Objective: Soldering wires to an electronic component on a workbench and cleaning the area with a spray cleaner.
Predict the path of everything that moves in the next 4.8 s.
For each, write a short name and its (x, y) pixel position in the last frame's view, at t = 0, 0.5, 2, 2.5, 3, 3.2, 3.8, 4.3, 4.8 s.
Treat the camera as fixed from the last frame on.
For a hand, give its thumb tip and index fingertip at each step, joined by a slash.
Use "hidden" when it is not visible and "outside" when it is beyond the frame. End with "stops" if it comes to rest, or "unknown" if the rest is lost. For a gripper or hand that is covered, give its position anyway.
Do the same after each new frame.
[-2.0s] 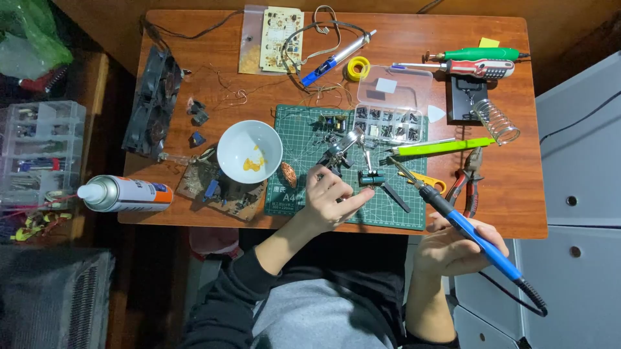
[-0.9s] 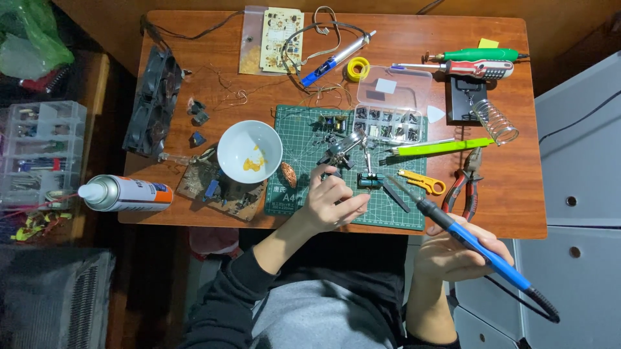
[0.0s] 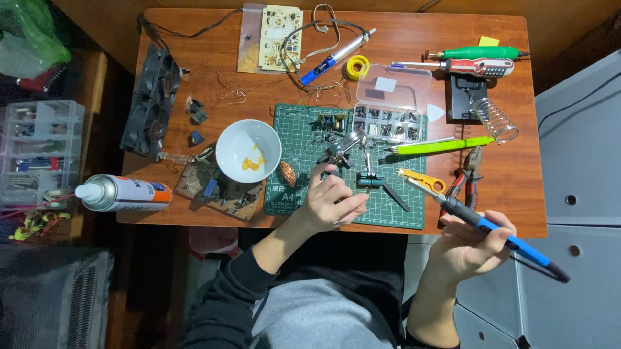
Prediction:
blue soldering iron: (488, 228) (478, 240) (452, 259) (446, 261) (451, 266) (445, 262) stops
left hand: (362, 196)/(366, 197) (356, 195)/(367, 196) (348, 198)/(365, 195) stops
right hand: (505, 233)/(485, 214) (477, 243)/(477, 228) (442, 258)/(450, 243) (436, 260)/(445, 246) (440, 264)/(450, 251) (435, 262)/(443, 249) stops

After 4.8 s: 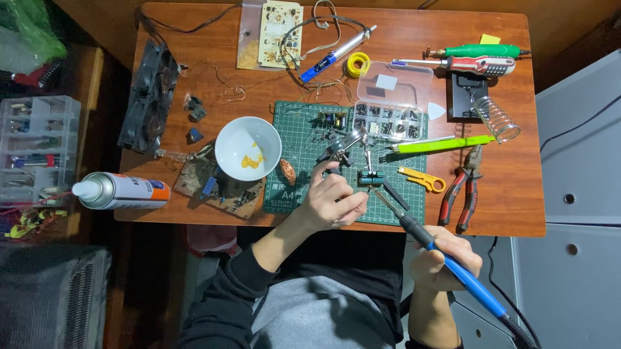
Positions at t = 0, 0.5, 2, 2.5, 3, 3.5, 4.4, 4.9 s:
blue soldering iron: (445, 260) (446, 258) (460, 259) (459, 257) (464, 258) (465, 257) (462, 253) (467, 247)
left hand: (349, 198)/(362, 198) (348, 198)/(361, 197) (355, 198)/(363, 198) (356, 198)/(361, 200) (355, 215)/(357, 206) (363, 206)/(367, 198) (362, 198)/(364, 198) (360, 200)/(360, 198)
right hand: (432, 260)/(442, 245) (432, 258)/(442, 244) (450, 257)/(456, 244) (448, 253)/(453, 243) (455, 253)/(459, 244) (455, 250)/(460, 243) (453, 248)/(457, 240) (466, 248)/(464, 241)

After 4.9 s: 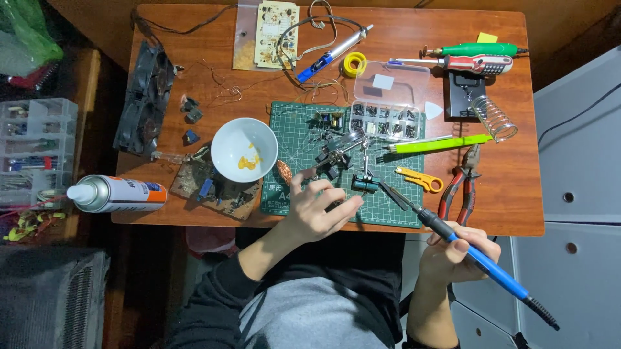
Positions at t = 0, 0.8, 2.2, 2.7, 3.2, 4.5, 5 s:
blue soldering iron: (466, 248) (568, 214) (519, 137) stops
left hand: (357, 201)/(358, 199) (324, 189)/(329, 183) (325, 180)/(326, 175) (328, 179)/(331, 181) (339, 189)/(349, 184) (360, 187)/(367, 179) (360, 188)/(366, 180)
right hand: (464, 249)/(462, 241) (557, 207)/(559, 203) (490, 149)/(509, 160) (389, 201)/(396, 201) (375, 191)/(373, 194) stops

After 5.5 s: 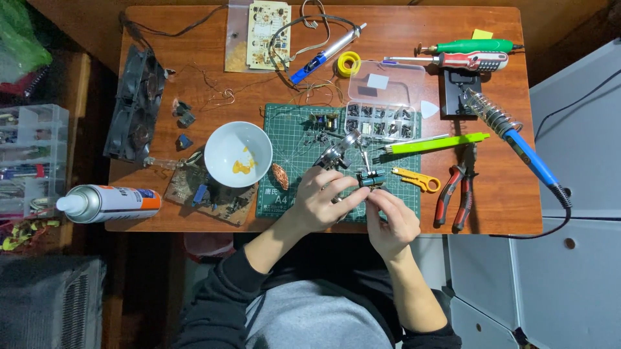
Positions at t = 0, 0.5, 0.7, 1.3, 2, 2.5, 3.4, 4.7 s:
left hand: (356, 191)/(366, 190) (362, 195)/(364, 195) (363, 197)/(363, 198) (361, 200)/(357, 200) (366, 205)/(355, 204) (363, 202)/(351, 205) (367, 204)/(350, 204) (354, 205)/(337, 209)
right hand: (369, 193)/(365, 195) (377, 194)/(375, 193) (380, 195)/(377, 191) (374, 194)/(367, 197) (375, 193)/(372, 202) (377, 189)/(374, 198) (392, 184)/(394, 160) (380, 197)/(381, 175)

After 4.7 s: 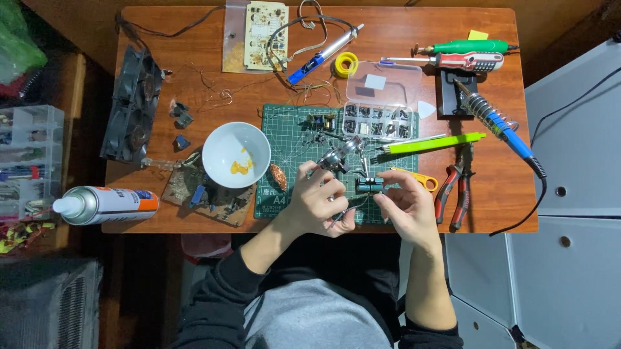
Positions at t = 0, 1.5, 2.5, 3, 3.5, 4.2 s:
left hand: (352, 205)/(335, 209) (359, 197)/(352, 197) (357, 198)/(352, 197) (356, 198)/(351, 196) (356, 198)/(351, 196) (358, 213)/(350, 206)
right hand: (378, 197)/(379, 175) (367, 197)/(362, 201) (367, 197)/(364, 201) (367, 200)/(363, 205) (366, 201)/(363, 205) (368, 209)/(365, 202)

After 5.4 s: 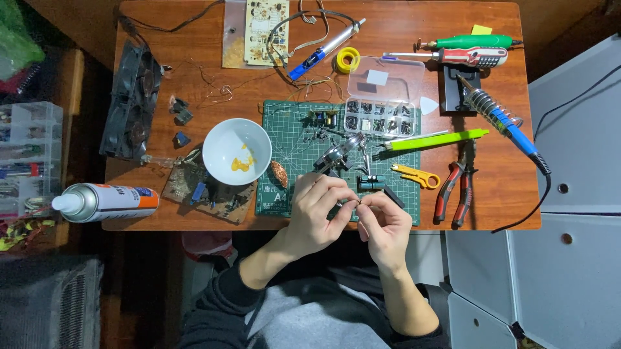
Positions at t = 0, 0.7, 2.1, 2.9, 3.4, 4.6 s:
left hand: (357, 199)/(355, 199) (358, 203)/(356, 200) (343, 193)/(352, 190) (360, 201)/(354, 202) (350, 199)/(347, 202) (366, 208)/(372, 205)
right hand: (361, 205)/(358, 206) (361, 205)/(357, 206) (359, 206)/(357, 206) (362, 206)/(358, 206) (363, 206)/(358, 203) (481, 177)/(499, 166)

